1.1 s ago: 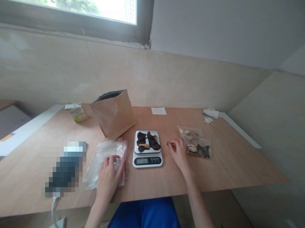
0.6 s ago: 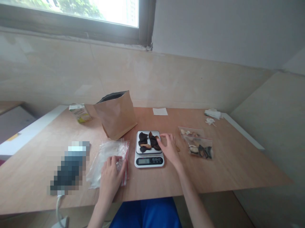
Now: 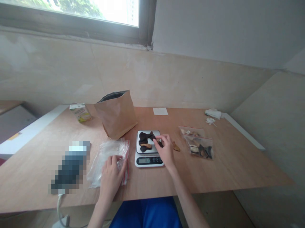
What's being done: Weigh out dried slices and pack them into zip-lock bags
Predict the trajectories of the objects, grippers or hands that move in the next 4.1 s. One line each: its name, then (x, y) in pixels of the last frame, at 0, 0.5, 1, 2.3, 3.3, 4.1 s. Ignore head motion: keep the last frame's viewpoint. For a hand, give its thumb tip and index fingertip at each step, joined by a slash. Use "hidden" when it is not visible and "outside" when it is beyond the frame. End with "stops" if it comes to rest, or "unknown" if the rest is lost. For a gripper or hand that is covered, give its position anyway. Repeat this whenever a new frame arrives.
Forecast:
dark oval dried slice: (159, 142) (171, 139) stops
brown dried slice: (176, 148) (176, 149) (176, 151) (156, 136) stops
left hand: (126, 160)/(122, 160) (126, 160)/(122, 159) (127, 160)/(122, 160) (120, 158)/(119, 161) (111, 157)/(110, 163) (119, 131)/(114, 124)
right hand: (156, 139)/(156, 139) (174, 141)/(172, 139) (172, 149)/(172, 147) (161, 134)/(159, 132) (161, 149)/(155, 149) (132, 110)/(128, 102)

